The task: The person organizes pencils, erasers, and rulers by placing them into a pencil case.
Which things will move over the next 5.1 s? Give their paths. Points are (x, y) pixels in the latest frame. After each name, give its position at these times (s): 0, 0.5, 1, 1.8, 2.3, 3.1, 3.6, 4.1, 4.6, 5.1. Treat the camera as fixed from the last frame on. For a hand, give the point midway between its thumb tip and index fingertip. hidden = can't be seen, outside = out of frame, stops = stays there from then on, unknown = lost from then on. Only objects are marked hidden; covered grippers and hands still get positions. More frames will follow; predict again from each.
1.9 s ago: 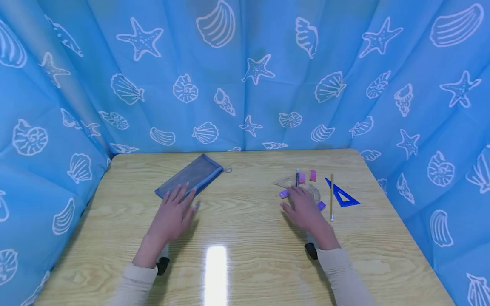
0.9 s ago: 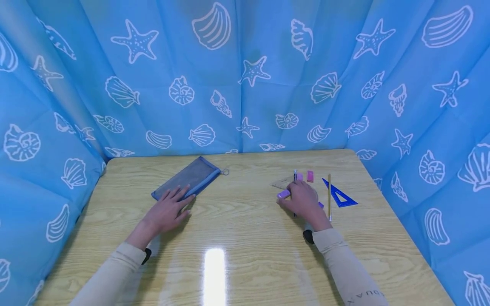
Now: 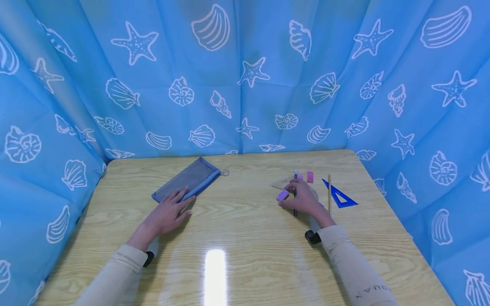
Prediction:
blue mesh pencil case: (188, 180) (188, 180) (190, 180) (194, 184) (194, 185) (197, 183) (197, 181) (203, 184) (209, 187) (214, 190)
purple eraser: (283, 196) (283, 190) (284, 189) (283, 190) (278, 188) (259, 182) (247, 179) (239, 176) (232, 173) (226, 171)
left hand: (199, 202) (199, 200) (200, 198) (200, 194) (200, 193) (198, 186) (194, 180) (199, 181) (206, 185) (211, 186)
right hand: (285, 195) (285, 189) (286, 189) (285, 188) (280, 187) (262, 182) (251, 180) (242, 176) (236, 172) (231, 171)

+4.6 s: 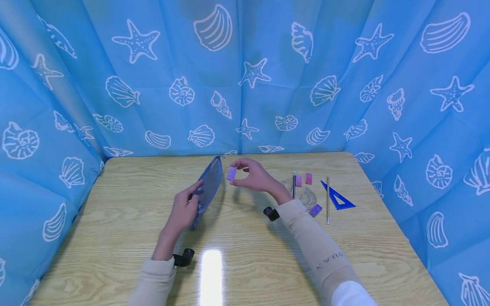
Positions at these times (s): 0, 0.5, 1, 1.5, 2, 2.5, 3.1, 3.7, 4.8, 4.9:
blue mesh pencil case: (208, 188) (213, 190) (216, 191) (216, 193) stops
left hand: (205, 186) (210, 187) stops
right hand: (235, 173) (230, 171) (226, 172) (224, 172) (227, 169) (237, 175) (250, 183) (275, 190) (297, 190) (296, 190)

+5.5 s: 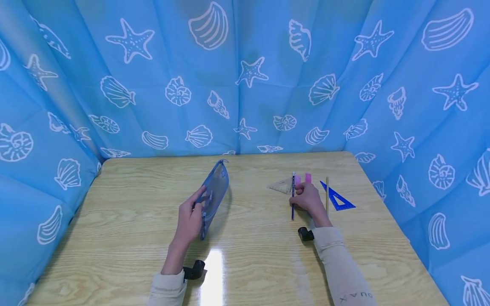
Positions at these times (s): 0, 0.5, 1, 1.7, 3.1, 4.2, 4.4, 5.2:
dark blue pencil: (293, 196) (296, 197) (297, 196) (298, 194) (288, 193) (257, 182) (252, 176) (223, 173)
right hand: (295, 193) (297, 192) (298, 192) (299, 189) (291, 183) (262, 174) (259, 169) (231, 167)

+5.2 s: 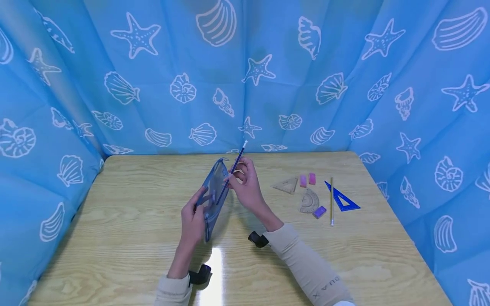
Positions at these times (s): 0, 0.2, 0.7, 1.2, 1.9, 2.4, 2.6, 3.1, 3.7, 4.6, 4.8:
dark blue pencil: (232, 173) (223, 178) (217, 189) (217, 198) (216, 200) (216, 201) (216, 200) stops
right hand: (236, 167) (228, 173) (223, 178) (222, 178) (218, 184) (217, 188) (214, 186) (217, 181) (228, 183) (264, 191) (272, 192)

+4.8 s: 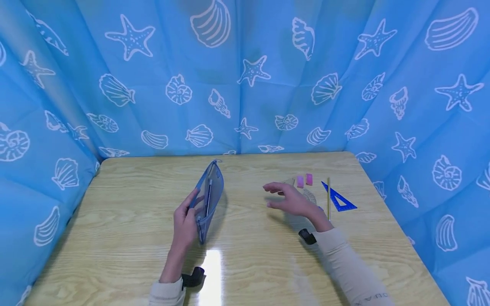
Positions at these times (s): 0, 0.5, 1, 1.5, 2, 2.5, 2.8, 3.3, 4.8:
clear triangle ruler: (289, 182) (289, 182) (289, 182) (283, 185) (284, 186) (285, 186) (285, 185) (288, 185) (278, 183)
right hand: (269, 193) (283, 184) (285, 184) (286, 188) (286, 188) (286, 184) (286, 182) (289, 180) (284, 176)

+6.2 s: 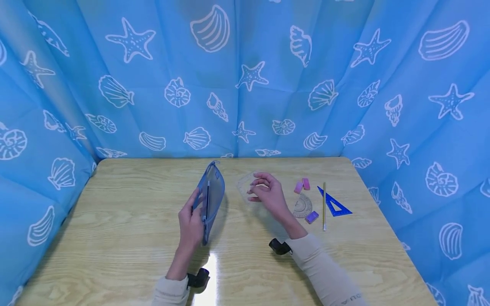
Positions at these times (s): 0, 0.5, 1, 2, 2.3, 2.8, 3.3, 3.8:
clear triangle ruler: (247, 187) (230, 182) (219, 182) (212, 181) (211, 182) (210, 186) hidden hidden
right hand: (256, 181) (237, 175) (228, 173) (221, 172) (219, 173) (220, 173) (251, 175) (276, 187)

